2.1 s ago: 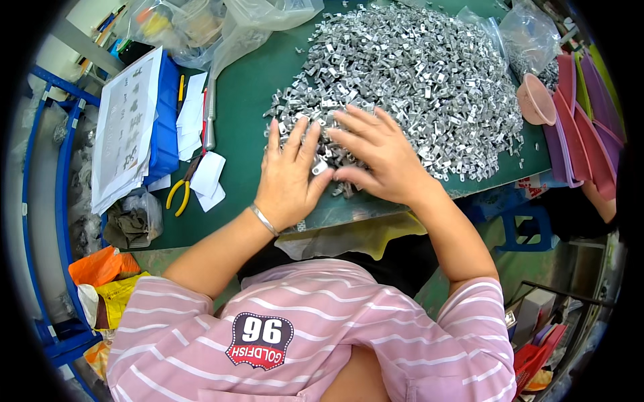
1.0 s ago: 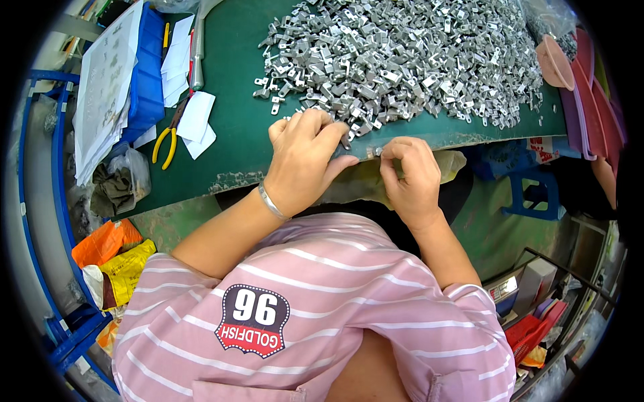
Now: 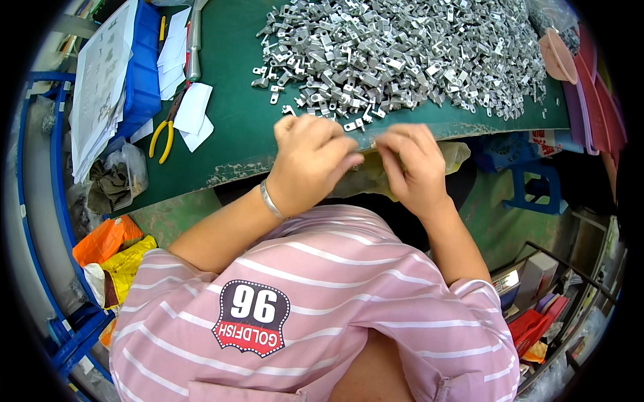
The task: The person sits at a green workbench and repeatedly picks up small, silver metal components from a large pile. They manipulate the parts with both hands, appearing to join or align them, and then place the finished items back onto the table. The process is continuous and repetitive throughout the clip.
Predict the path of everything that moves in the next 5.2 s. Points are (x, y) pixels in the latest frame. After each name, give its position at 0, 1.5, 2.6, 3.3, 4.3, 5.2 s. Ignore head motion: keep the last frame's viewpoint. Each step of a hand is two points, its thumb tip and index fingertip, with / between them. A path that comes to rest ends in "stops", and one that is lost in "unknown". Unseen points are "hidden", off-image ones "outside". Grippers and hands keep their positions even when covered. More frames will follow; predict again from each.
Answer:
handful of small silver metal brackets: hidden hidden hidden (436, 117) hidden (414, 128)
handful of small silver metal brackets: hidden hidden hidden hidden (344, 105) (315, 100)
left hand: (352, 160)/(356, 145) (330, 117)/(337, 107) outside (346, 107)/(351, 88) (323, 94)/(330, 89) (334, 114)/(335, 103)
right hand: (381, 149)/(382, 139) (401, 148)/(399, 141) (399, 121)/(403, 113) (429, 127)/(435, 105) (401, 120)/(392, 106) (384, 121)/(384, 117)

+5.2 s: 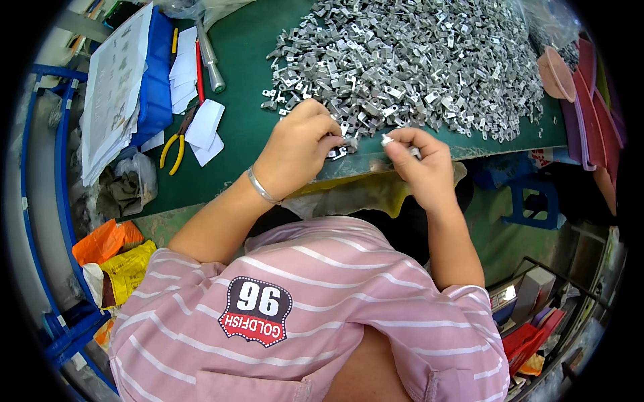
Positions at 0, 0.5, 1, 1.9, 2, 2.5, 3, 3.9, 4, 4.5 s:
handful of small silver metal brackets: (411, 152) (430, 147) (430, 149) (429, 152) (433, 155) (443, 146) (423, 154) (409, 156) (406, 155) (425, 173)
handful of small silver metal brackets: (319, 125) (304, 122) (307, 126) (315, 135) (311, 134) (327, 135) (319, 153) (332, 164) (334, 165) (342, 171)
left hand: (336, 137)/(337, 127) (335, 123)/(332, 117) (344, 142)/(352, 131) (311, 104)/(310, 116) (320, 108)/(315, 118) (352, 141)/(358, 130) (347, 127)/(352, 120) (371, 157)/(373, 149) (369, 155)/(372, 147) (354, 154)/(372, 147)
right hand: (383, 145)/(383, 140) (399, 138)/(400, 128) (387, 132)/(375, 118) (415, 122)/(413, 115) (423, 120)/(421, 113) (452, 123)/(448, 115) (418, 132)/(417, 126) (390, 149)/(396, 141) (389, 147)/(394, 138) (415, 154)/(405, 134)

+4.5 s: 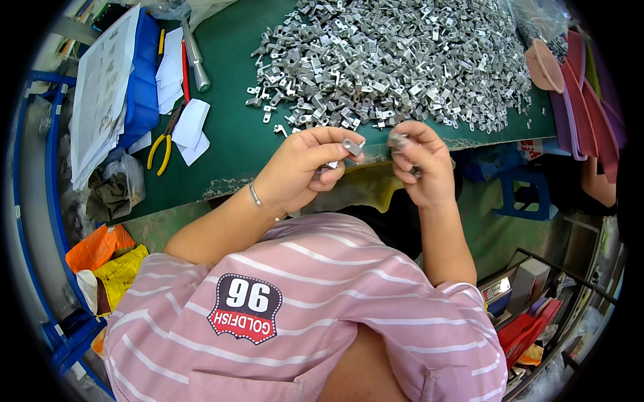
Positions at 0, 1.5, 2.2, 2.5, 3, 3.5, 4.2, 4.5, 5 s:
yellow tray lined with a clear plastic bag: (367, 188) (367, 188) (363, 181) (363, 185) (368, 184) (370, 185) (372, 187) (361, 183) (352, 176)
handful of small silver metal brackets: (413, 166) (353, 198) hidden hidden hidden hidden hidden hidden hidden
left hand: (340, 149)/(358, 141) (346, 166)/(349, 162) (318, 203)/(335, 157) (322, 202)/(324, 162) (301, 129)/(289, 116) (308, 106)/(299, 104) (287, 167)/(297, 170) (287, 153)/(299, 156) (264, 126)/(272, 126)
right hand: (401, 147)/(391, 127) (355, 165)/(332, 172) (362, 166)/(356, 166) (387, 175)/(395, 155) (364, 159)/(367, 141) (387, 139)/(394, 125) (390, 148)/(398, 130) (408, 168)/(405, 166) (402, 144)/(388, 135)

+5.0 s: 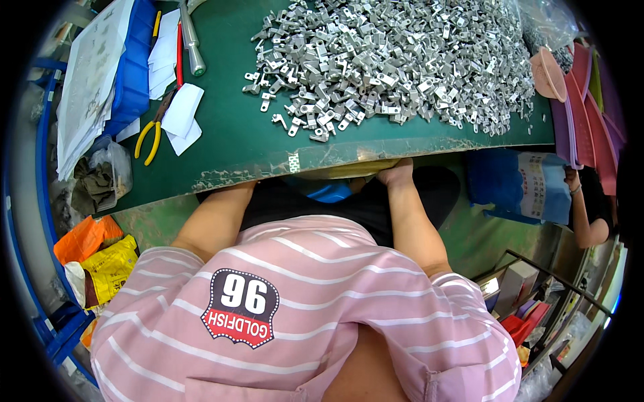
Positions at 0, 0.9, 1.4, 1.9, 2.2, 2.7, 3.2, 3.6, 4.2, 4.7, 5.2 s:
yellow tray lined with a clear plastic bag: (347, 171) (350, 189) (345, 184) (335, 188) (328, 190) (315, 194) (329, 180) (311, 196) stops
left hand: (258, 115)/(266, 116) (290, 132)/(282, 127) (313, 182)/(317, 176) (322, 186)/(325, 180) (271, 190)/(275, 183) (245, 153)/(250, 144) (316, 173)/(321, 172) (306, 153)/(312, 148) (303, 136)/(295, 125) (289, 154)/(292, 129) (311, 174)/(312, 161)
right hand: (400, 140)/(385, 130) (405, 165)/(405, 155) (373, 131)/(378, 121) (394, 122)/(391, 121) (402, 116)/(387, 112) (370, 138)/(362, 141) (349, 201)/(344, 186) (336, 202)/(337, 185) (331, 145)/(319, 130) (335, 150)/(346, 136) (337, 188)/(330, 177)

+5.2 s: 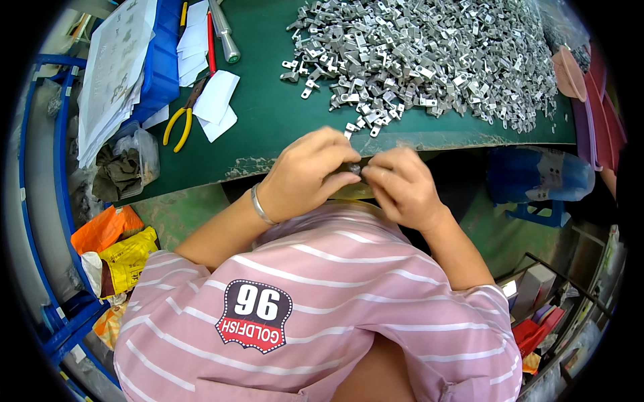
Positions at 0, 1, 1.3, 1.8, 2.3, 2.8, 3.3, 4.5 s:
left hand: (350, 164)/(352, 151) (344, 166)/(356, 149) (353, 128)/(356, 119) (338, 152)/(340, 145) (346, 157)/(348, 142) (336, 137)/(340, 133) (342, 148)/(344, 132) (312, 127)/(324, 118)
right hand: (374, 179)/(368, 168) (378, 138)/(388, 136) (381, 133)/(385, 128) (367, 152)/(380, 144) (371, 165)/(381, 160) (379, 159)/(377, 152) (378, 149)/(384, 142) (385, 137)/(385, 129)

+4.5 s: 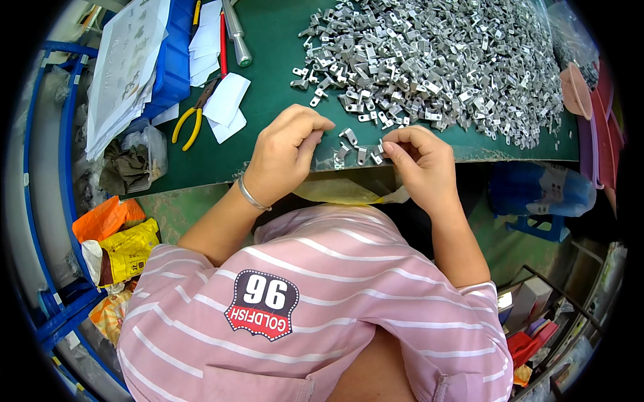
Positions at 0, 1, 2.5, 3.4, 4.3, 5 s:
left hand: (318, 134)/(330, 127) (370, 132)/(371, 123) (372, 123)/(377, 114) (336, 166)/(336, 115) (346, 123)/(350, 106) (342, 157)/(346, 143)
right hand: (388, 147)/(388, 140) (399, 150)/(399, 140) (420, 132)/(420, 128) (393, 161)/(397, 142) (367, 138)/(362, 113) (387, 160)/(394, 151)

